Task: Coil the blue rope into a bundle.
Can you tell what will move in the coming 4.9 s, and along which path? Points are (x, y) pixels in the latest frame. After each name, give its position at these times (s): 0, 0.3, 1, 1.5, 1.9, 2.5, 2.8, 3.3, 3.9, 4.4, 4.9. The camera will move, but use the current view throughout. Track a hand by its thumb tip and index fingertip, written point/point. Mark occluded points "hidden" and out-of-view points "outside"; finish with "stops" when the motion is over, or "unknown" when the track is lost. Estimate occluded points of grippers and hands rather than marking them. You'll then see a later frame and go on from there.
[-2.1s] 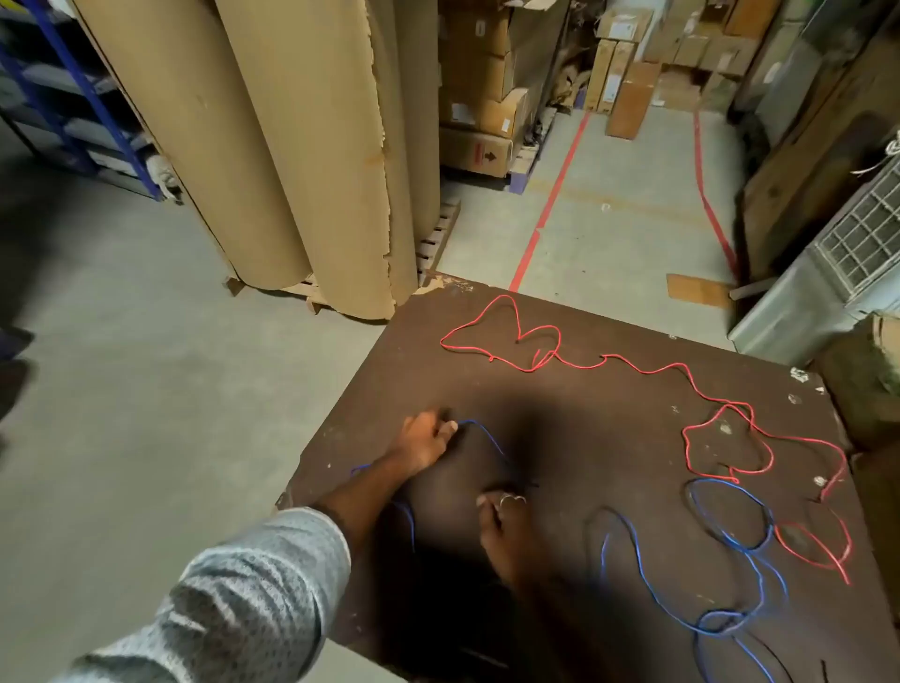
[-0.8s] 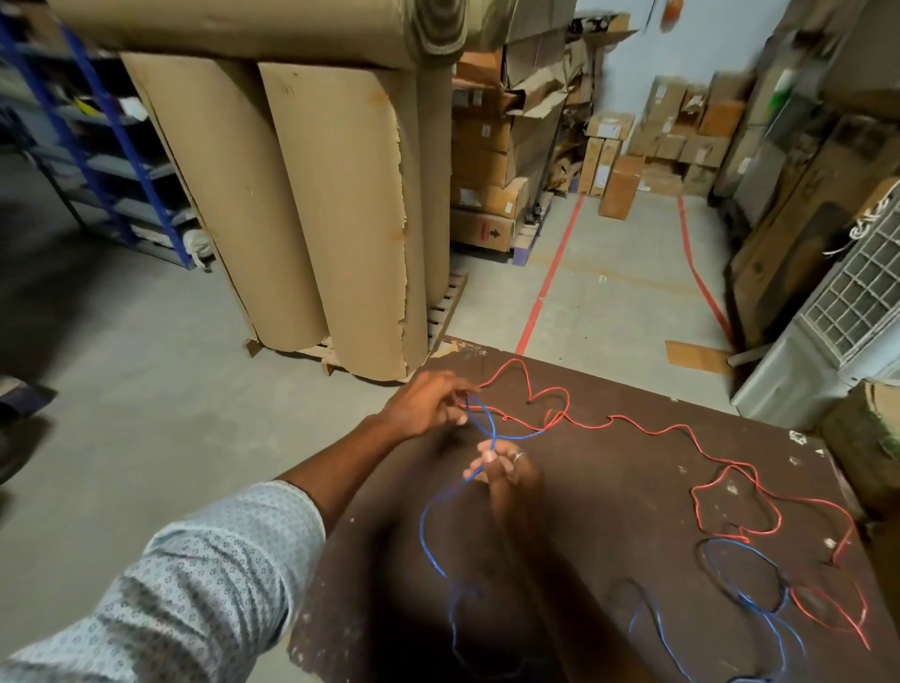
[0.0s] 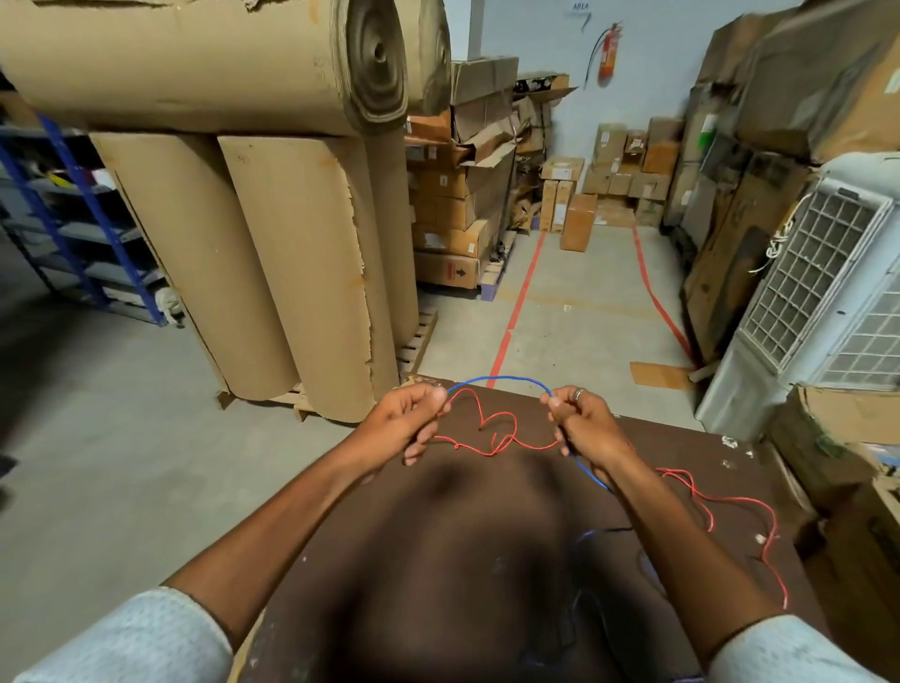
blue rope: (579, 486) (545, 498) (505, 475) (589, 474) (519, 435) (540, 380) (555, 413) (475, 456) (548, 436) (472, 396) (486, 422)
left hand: (447, 389)/(448, 413) (481, 353)/(505, 343) (485, 334)/(495, 328) (540, 357)/(550, 413) (485, 303)/(507, 313) (513, 380)/(538, 396) (554, 393)/(596, 432) (442, 341)/(471, 349) (536, 413)/(562, 470) (446, 335)/(485, 339) (475, 383)/(501, 413)
right hand: (557, 405)/(546, 407) (510, 430)/(518, 449) (505, 483)/(524, 499) (581, 337)/(584, 364) (514, 445)/(501, 473) (598, 340)/(578, 391) (574, 335)/(558, 372) (511, 513)/(498, 551) (591, 344)/(595, 376) (514, 474)/(492, 501) (555, 445)/(549, 489)

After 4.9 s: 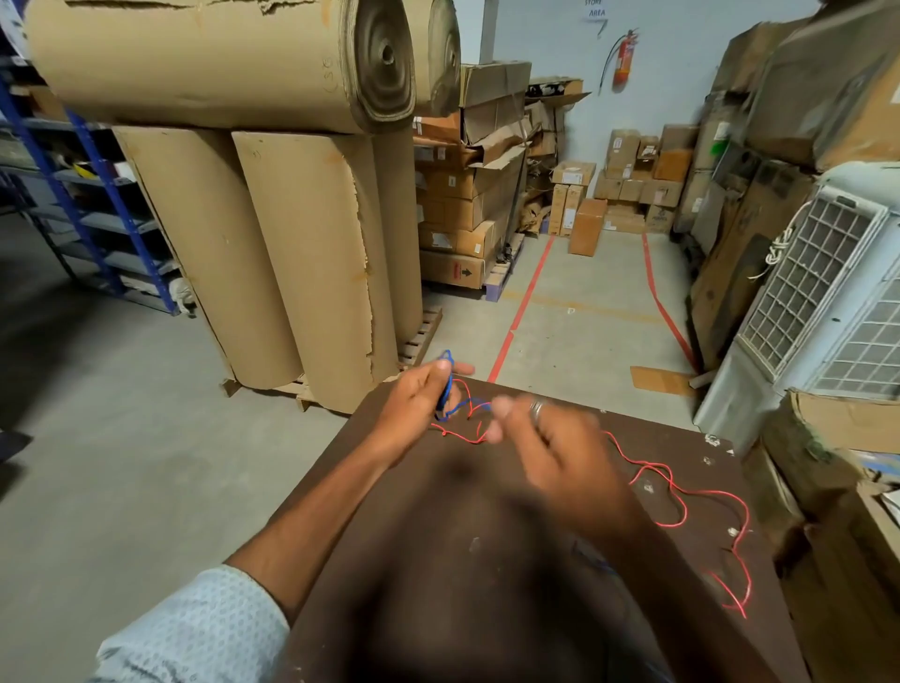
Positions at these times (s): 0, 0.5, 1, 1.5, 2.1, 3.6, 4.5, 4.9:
blue rope: (449, 391) (499, 379) (450, 378) (491, 390) (476, 323) (483, 320) (489, 387) (462, 318)
left hand: (445, 359)/(469, 388) (486, 353)/(516, 398) (434, 324)/(461, 332) (478, 381)/(505, 406) (462, 300)/(491, 305) (457, 281)/(484, 299) (487, 357)/(509, 395) (424, 282)/(463, 290)
right hand: (500, 407)/(493, 446) (527, 342)/(520, 386) (459, 440)/(458, 463) (544, 312)/(545, 346) (512, 365)/(498, 398) (492, 372)/(479, 409) (556, 296)/(553, 311) (508, 385)/(499, 409)

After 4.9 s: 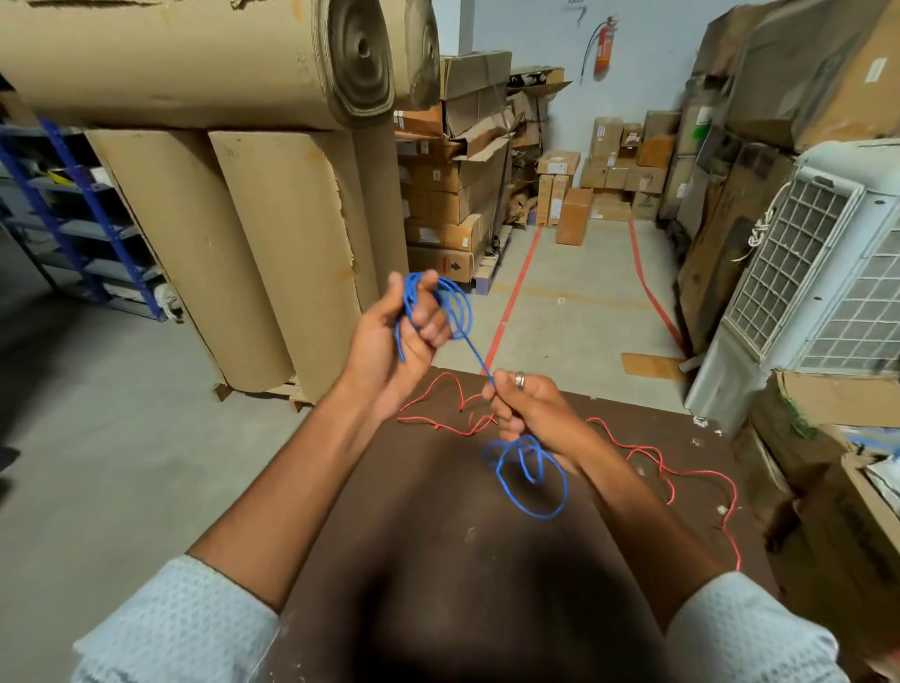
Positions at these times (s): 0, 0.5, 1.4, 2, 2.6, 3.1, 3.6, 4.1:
blue rope: (443, 310) (408, 338) (441, 350) (423, 361) (461, 376) (473, 416) (478, 413) (491, 405)
left hand: (403, 275)/(441, 282) (409, 325)/(422, 331) (410, 307)/(423, 337) (386, 331)/(415, 332) (475, 387)/(456, 403) (481, 387)/(457, 410) (474, 378)/(448, 409) (471, 407)/(445, 435)
right hand: (493, 375)/(484, 399) (463, 448)/(458, 440) (477, 456)/(483, 447) (478, 461)/(470, 458) (495, 464)/(476, 452) (528, 463)/(507, 460) (464, 485)/(470, 459) (551, 372)/(546, 371)

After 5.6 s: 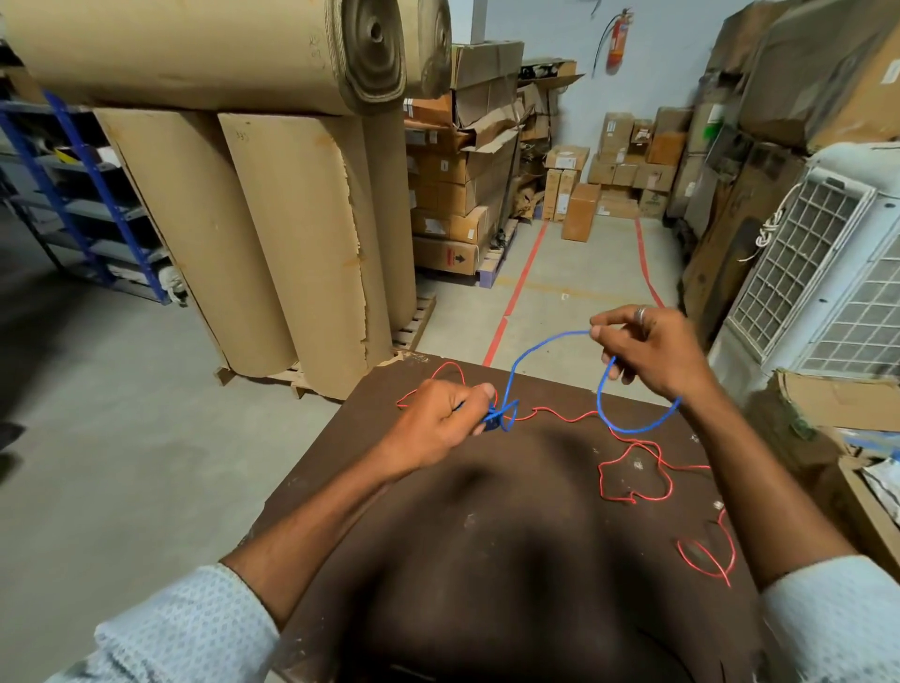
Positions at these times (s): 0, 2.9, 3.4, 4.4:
blue rope: (501, 408) (424, 350) (457, 398) (457, 358)
left hand: (487, 386)/(468, 436) (412, 326)/(443, 332) (459, 387)/(479, 398) (445, 321)/(485, 338)

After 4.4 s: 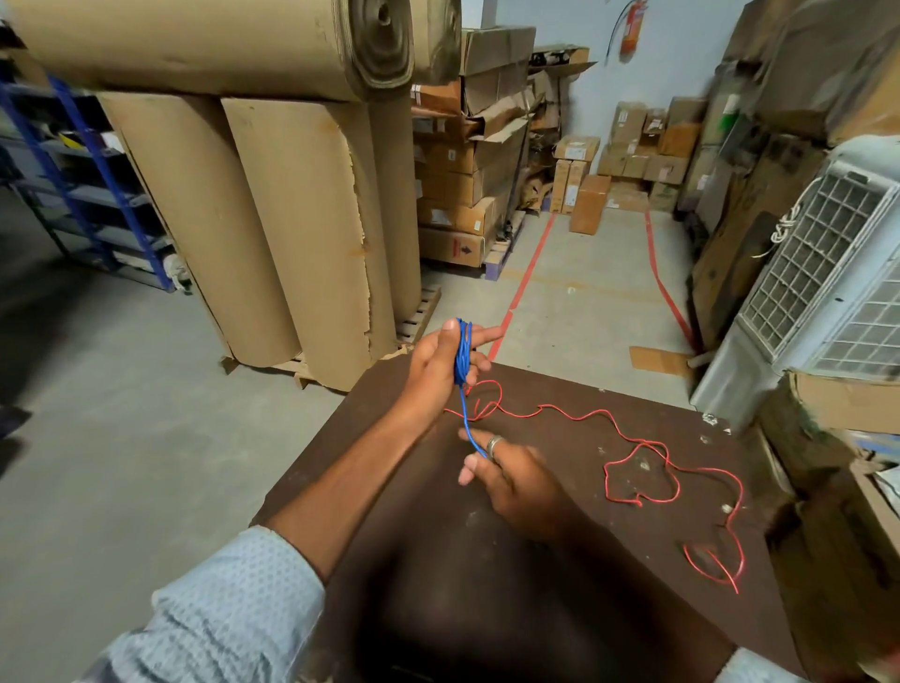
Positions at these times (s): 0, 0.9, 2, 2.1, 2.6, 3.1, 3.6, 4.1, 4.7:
blue rope: (463, 356) (509, 392) (474, 351) (477, 352) (489, 368) (501, 399) (511, 440) (510, 438) (520, 449)
left hand: (451, 318)/(492, 336) (501, 369)/(520, 406) (457, 319)/(496, 336) (460, 321)/(495, 336) (483, 347)/(511, 362) (463, 350)/(522, 401) (481, 383)/(502, 422) (502, 398)/(498, 419) (479, 405)/(488, 406)
right hand: (475, 456)/(465, 469) (546, 299)/(551, 302) (483, 405)/(475, 414) (485, 411)/(477, 415) (494, 419)/(487, 404) (508, 412)/(507, 403) (549, 403)/(542, 401) (538, 419)/(514, 423) (534, 426)/(531, 436)

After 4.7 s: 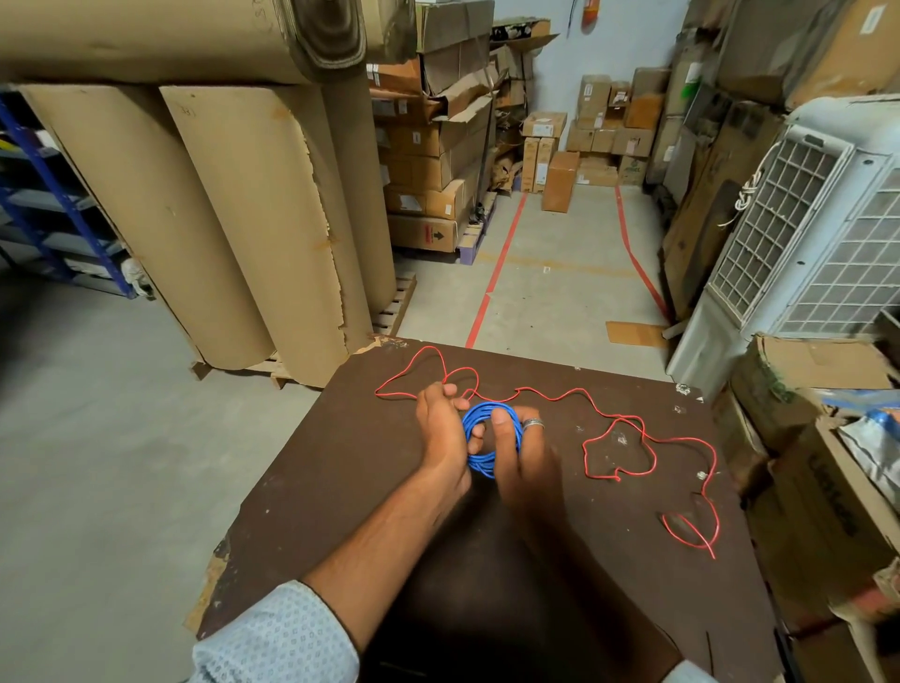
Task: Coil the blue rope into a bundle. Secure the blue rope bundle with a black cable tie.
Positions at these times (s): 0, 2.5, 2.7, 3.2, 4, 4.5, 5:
blue rope: (491, 438) (545, 456) (548, 487) (535, 542) (528, 571) (524, 561) (529, 540)
black cable tie: (673, 642) (673, 642) (673, 642) (667, 623) (683, 622) (621, 576) (599, 549)
left hand: (448, 397)/(457, 397) (521, 443)/(525, 468) (525, 457)/(537, 479) (515, 508)/(523, 535) (505, 535)/(515, 560) (500, 525)/(508, 553) (503, 506)/(516, 532)
right hand: (502, 415)/(501, 424) (573, 450)/(548, 473) (574, 482)/(549, 500) (642, 628)/(637, 621) (691, 641)/(692, 644) (621, 605)/(624, 585) (594, 564)/(591, 567)

